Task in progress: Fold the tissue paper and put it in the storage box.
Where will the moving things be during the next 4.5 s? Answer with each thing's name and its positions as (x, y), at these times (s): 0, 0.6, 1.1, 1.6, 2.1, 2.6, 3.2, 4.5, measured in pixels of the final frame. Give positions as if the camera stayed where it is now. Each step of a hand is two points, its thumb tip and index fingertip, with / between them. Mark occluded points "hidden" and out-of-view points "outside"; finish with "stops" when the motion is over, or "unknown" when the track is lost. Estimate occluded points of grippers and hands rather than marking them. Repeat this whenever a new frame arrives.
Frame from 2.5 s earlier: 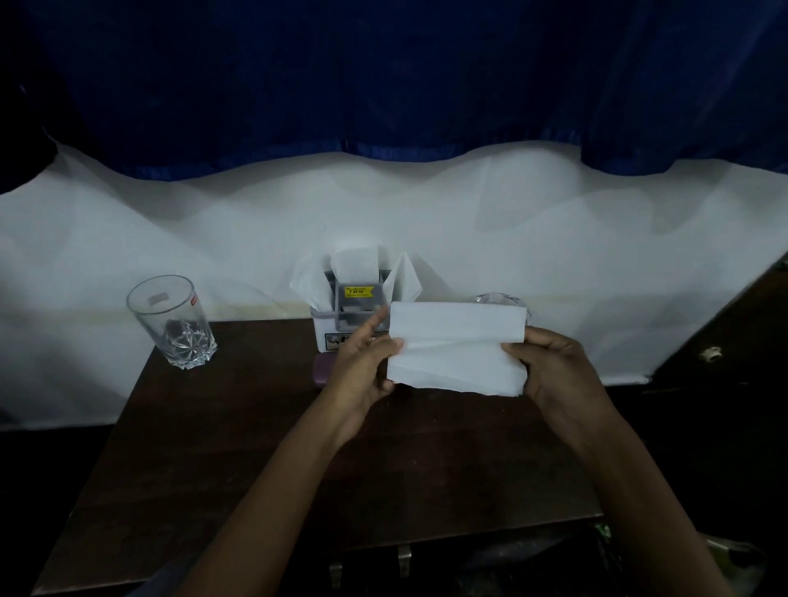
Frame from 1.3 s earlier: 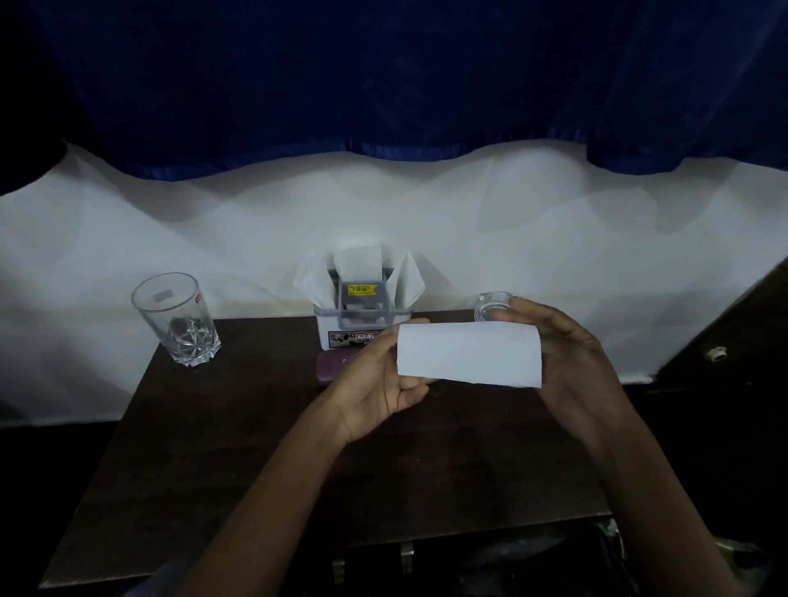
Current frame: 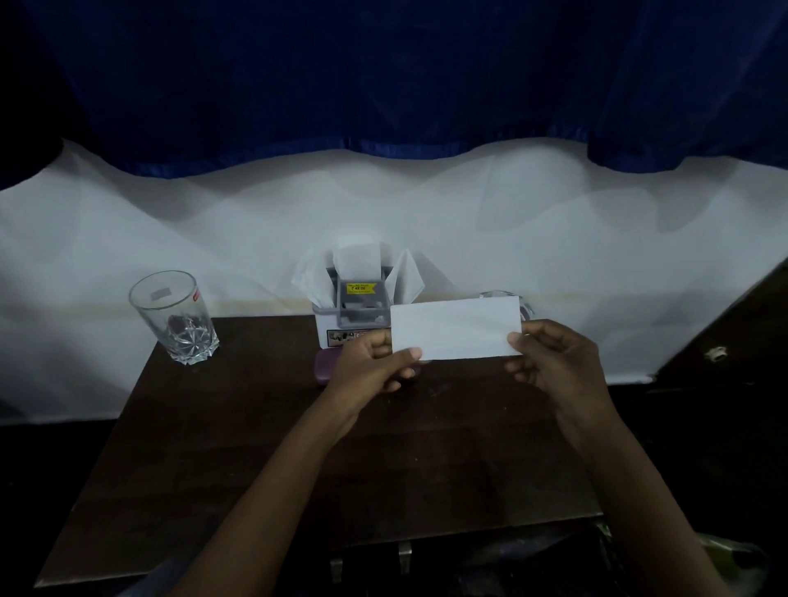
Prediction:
white tissue paper: (456, 329) (422, 320) (375, 333) (363, 250) (347, 268) (353, 282) stops
left hand: (420, 348)/(417, 336) (384, 335)/(372, 355) (340, 348)/(324, 332) (331, 335)/(327, 327) (329, 333)/(332, 330) (323, 333)/(331, 334) (354, 321)/(324, 284) (319, 296)/(320, 284)
right hand: (508, 334)/(514, 328) (465, 329)/(469, 315) (417, 344)/(417, 330) (407, 225)/(404, 217) (378, 230)/(367, 231) (376, 264)/(369, 258) (391, 297)/(402, 302) (378, 258)/(374, 255)

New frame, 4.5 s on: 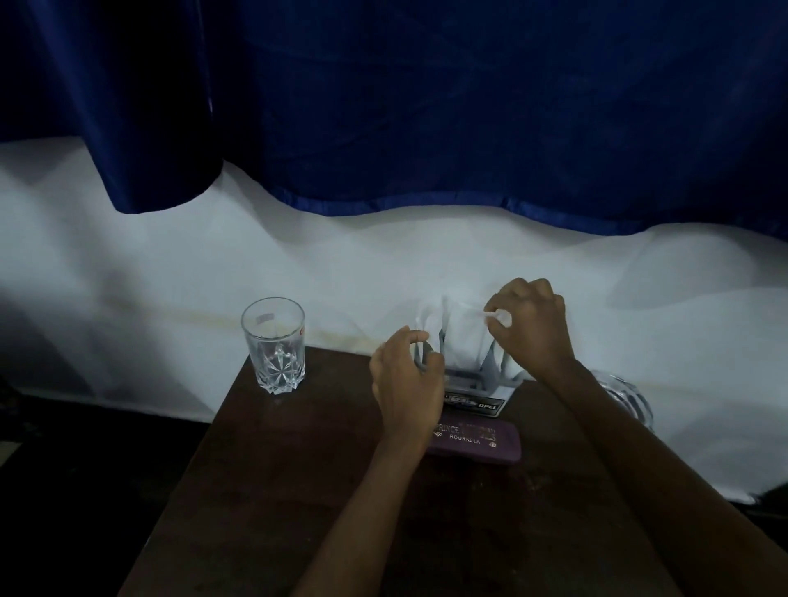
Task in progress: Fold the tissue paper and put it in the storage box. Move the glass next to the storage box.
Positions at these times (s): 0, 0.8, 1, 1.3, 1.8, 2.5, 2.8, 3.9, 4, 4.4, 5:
clear drinking glass: (276, 346) (276, 346) (276, 346) (276, 346) (276, 346) (276, 346) (285, 331) (671, 404) (686, 401) (656, 381) (646, 382)
left hand: (433, 352)/(434, 338) (441, 363)/(465, 367) (448, 375)/(458, 343) (458, 383)/(441, 329) (430, 359)/(451, 342) (315, 336)/(232, 321) (316, 326)/(256, 302) (527, 458)/(530, 417) (527, 453)/(519, 419) (493, 446)/(496, 414) (483, 453)/(478, 415)
right hand: (494, 318)/(489, 314) (503, 303)/(488, 299) (500, 303)/(483, 298) (490, 318)/(481, 303) (519, 362)/(511, 333) (473, 472)/(457, 465) (474, 450)/(469, 449) (606, 408)/(654, 399) (628, 400)/(680, 400) (609, 391)/(656, 386) (605, 395)/(667, 382)

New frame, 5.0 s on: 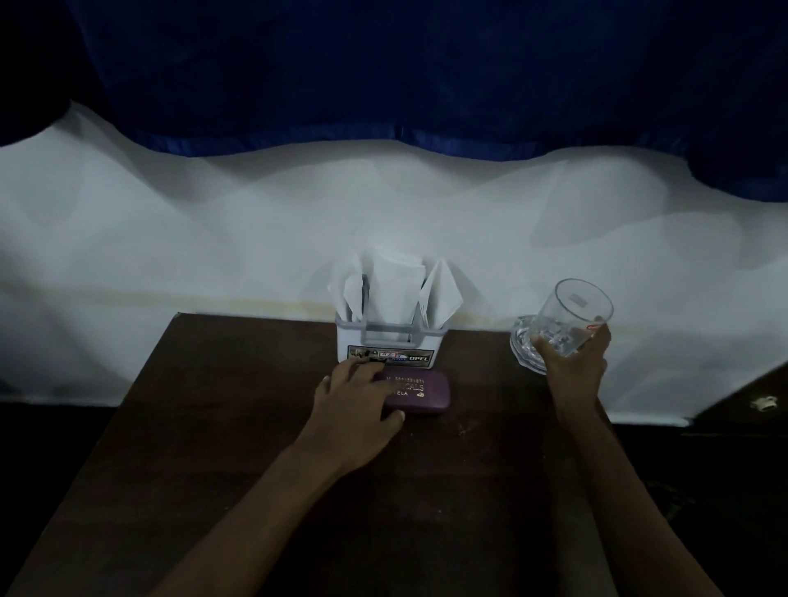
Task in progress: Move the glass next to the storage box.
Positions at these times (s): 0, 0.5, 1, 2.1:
clear drinking glass: (571, 320) (566, 319) (525, 320) (489, 323)
round glass ashtray: (539, 346) (543, 346) (506, 348) (474, 353)
left hand: (404, 404)/(403, 368) (362, 366)/(363, 351) (354, 374)/(347, 357) (371, 392)/(358, 361)
right hand: (532, 337)/(591, 319) (569, 352)/(577, 347) (530, 363)/(529, 364) (497, 368)/(517, 346)

